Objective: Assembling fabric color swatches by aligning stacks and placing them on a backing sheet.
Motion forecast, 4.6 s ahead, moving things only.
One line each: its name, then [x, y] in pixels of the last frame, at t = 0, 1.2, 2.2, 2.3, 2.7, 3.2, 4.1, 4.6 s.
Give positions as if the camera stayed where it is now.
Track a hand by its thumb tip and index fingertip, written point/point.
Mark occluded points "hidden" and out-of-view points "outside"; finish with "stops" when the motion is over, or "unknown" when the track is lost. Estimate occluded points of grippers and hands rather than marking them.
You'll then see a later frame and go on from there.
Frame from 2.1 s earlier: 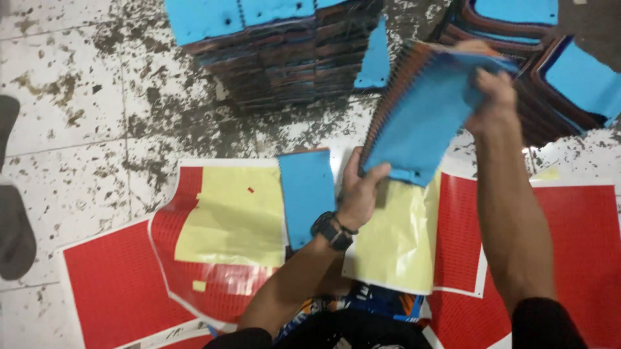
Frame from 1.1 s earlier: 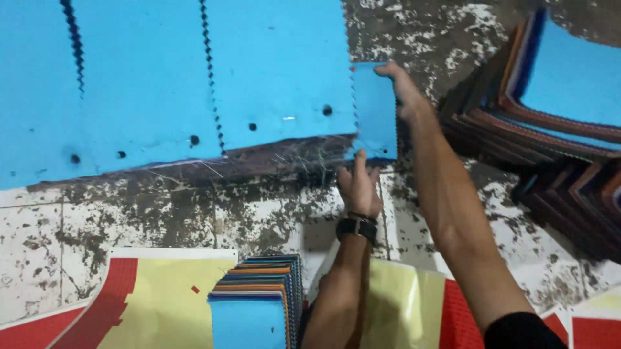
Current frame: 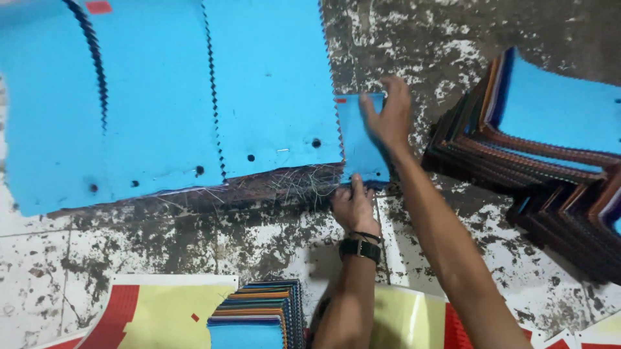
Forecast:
blue-covered fabric swatch book: [361, 139] [596, 302] stops
fabric swatch book with blue and navy pages: [246, 334] [265, 331] [279, 294] stops
half-peeled red sticker sheet with yellow backing: [422, 320] [422, 320] [424, 292] [432, 288] [418, 267] [401, 256] [395, 253] [405, 259]
left hand: [355, 176]/[351, 189] [227, 344]/[222, 299] outside outside outside outside outside outside
right hand: [364, 95]/[380, 80] [286, 346]/[299, 284] outside outside outside outside outside outside

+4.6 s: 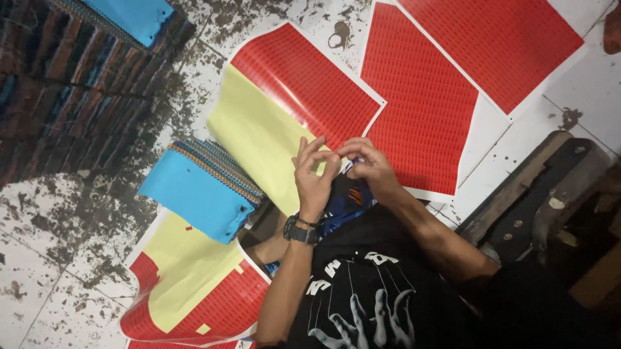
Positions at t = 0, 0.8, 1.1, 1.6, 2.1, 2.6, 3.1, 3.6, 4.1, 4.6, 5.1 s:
half-peeled red sticker sheet with yellow backing: [291, 111] [291, 111] [291, 111] [295, 108] [297, 112] [300, 108] [299, 109] [298, 105] [299, 112] [304, 113] [305, 110]
left hand: [338, 157]/[336, 156] [337, 166]/[339, 144] [337, 164]/[344, 143] [341, 156]/[320, 139] [339, 165]/[333, 139] [334, 158]/[294, 138] [343, 163]/[320, 135] [345, 160]/[307, 135] [342, 163]/[318, 130] [344, 167]/[313, 136] [313, 148]/[279, 131]
right hand: [347, 174]/[339, 150] [339, 160]/[347, 151] [343, 162]/[346, 157] [344, 162]/[354, 141] [345, 163]/[347, 158] [345, 161]/[350, 145] [340, 160]/[350, 148] [346, 175]/[343, 157] [341, 157]/[347, 145] [343, 160]/[349, 156] [340, 166]/[344, 149]

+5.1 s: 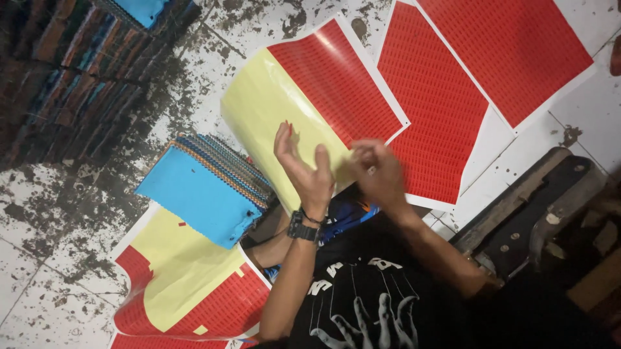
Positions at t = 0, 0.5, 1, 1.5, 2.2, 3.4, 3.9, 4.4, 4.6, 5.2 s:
fabric swatch book with blue and navy pages: [199, 196] [199, 196] [199, 196] [199, 196] [199, 196] [225, 215] [223, 219] [225, 227] [220, 226] [212, 235]
half-peeled red sticker sheet with yellow backing: [310, 104] [311, 106] [324, 127] stops
small red sticker: hidden hidden hidden hidden [217, 250] hidden [174, 210] hidden hidden hidden
small red sticker: hidden hidden [328, 127] hidden hidden hidden hidden [166, 234] stops
small red sticker: hidden hidden [317, 112] hidden hidden hidden hidden hidden [143, 232] [182, 240]
small red sticker: hidden hidden [309, 180] hidden hidden hidden hidden [192, 262] [188, 268] [197, 268]
left hand: [323, 144]/[288, 124] [342, 144]/[314, 104] [290, 138]/[293, 114] [317, 158]/[311, 145] [194, 264]/[213, 250] [185, 226]/[168, 210] [170, 241]/[134, 232] [173, 248]/[142, 236] [172, 250]/[143, 235] [181, 245]/[150, 232]
right hand: [346, 163]/[351, 146] [347, 154]/[350, 149] [320, 185]/[325, 175] [340, 151]/[341, 140] [236, 240]/[233, 240] [192, 192]/[183, 176] [176, 198]/[179, 195] [186, 211]/[187, 208] [215, 238]/[205, 229] [175, 232]/[169, 229]

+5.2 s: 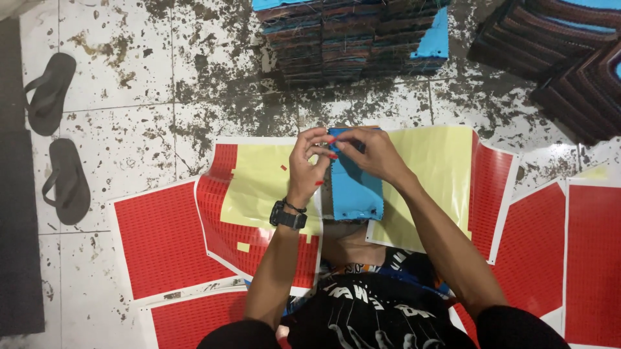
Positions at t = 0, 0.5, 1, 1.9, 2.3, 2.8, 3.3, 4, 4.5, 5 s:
small red sticker: [333, 156] hidden hidden [330, 141] [340, 137] hidden hidden hidden hidden hidden
small red sticker: hidden hidden hidden hidden hidden hidden hidden [335, 148] [340, 136] hidden
small red sticker: [318, 183] hidden hidden [317, 167] hidden hidden hidden [317, 172] stops
left hand: [325, 157]/[325, 129] [329, 150]/[332, 141] [329, 152]/[337, 135] [318, 139]/[320, 116] [322, 142]/[321, 119] [334, 148]/[335, 140] [333, 153]/[340, 134] [321, 146]/[319, 122] [335, 150]/[335, 146] [335, 153]/[340, 138]
right hand: [340, 147]/[337, 140] [348, 141]/[345, 141] [343, 144]/[345, 142] [351, 165]/[349, 152] [346, 142]/[344, 141] [346, 137]/[347, 138] [356, 137]/[353, 127] [348, 154]/[345, 151] [347, 139]/[347, 141] [343, 139]/[347, 139]

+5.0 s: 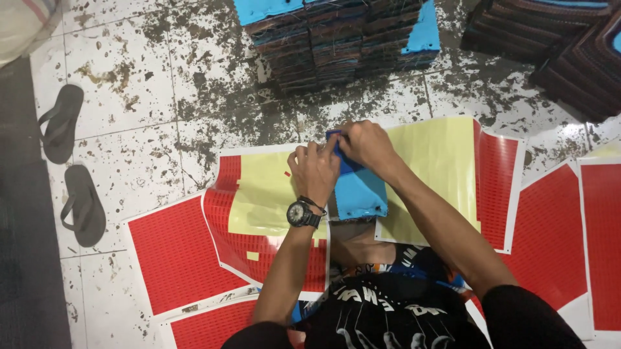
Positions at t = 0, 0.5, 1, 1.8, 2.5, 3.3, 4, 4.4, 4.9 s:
small red sticker: [315, 171] [315, 169] [320, 167] [334, 137] hidden hidden hidden hidden hidden
left hand: [331, 155]/[335, 139] [318, 142]/[314, 128] [321, 131]/[313, 119] [330, 150]/[329, 145] [329, 154]/[332, 140] [319, 129]/[322, 116] [331, 153]/[329, 151] [329, 153]/[332, 143] [318, 142]/[318, 133]
right hand: [339, 140]/[343, 139] [346, 135]/[350, 141] [329, 172]/[327, 168] [343, 141]/[339, 140] [348, 136]/[345, 132] [329, 172]/[326, 170] [342, 143]/[343, 143] [341, 141]/[344, 139] [344, 133]/[349, 138]

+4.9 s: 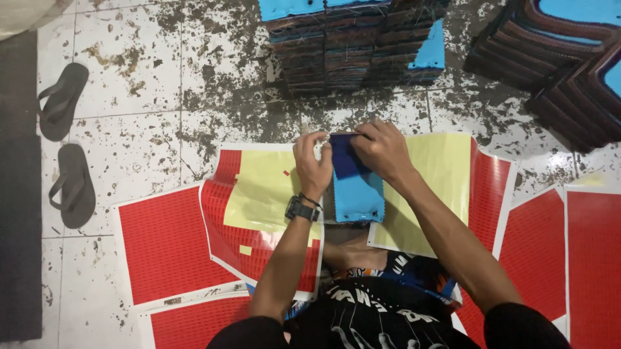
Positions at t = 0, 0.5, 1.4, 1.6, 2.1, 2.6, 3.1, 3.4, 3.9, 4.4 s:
fabric swatch book with blue and navy pages: [357, 178] [355, 175] [362, 177] [362, 185] [351, 177] [325, 149] stops
half-peeled red sticker sheet with yellow backing: [444, 197] [444, 197] [444, 197] [444, 197] [444, 197] [445, 177] [462, 172] [465, 171] [460, 176] [455, 176]
left hand: [327, 144]/[328, 135] [332, 150]/[340, 143] [339, 153]/[345, 144] [340, 153]/[345, 145] [333, 156]/[339, 144] [421, 182]/[435, 177] [451, 224]/[468, 214] [450, 222]/[467, 213] [467, 216]/[463, 213] [449, 220]/[473, 204]
right hand: [353, 137]/[358, 143] [363, 173]/[351, 156] [366, 219]/[361, 216] [361, 234]/[358, 233] [349, 247]/[355, 239] [468, 212]/[478, 198] [441, 219]/[455, 218] [446, 217]/[456, 216] [447, 219]/[460, 215] [444, 217]/[450, 215]

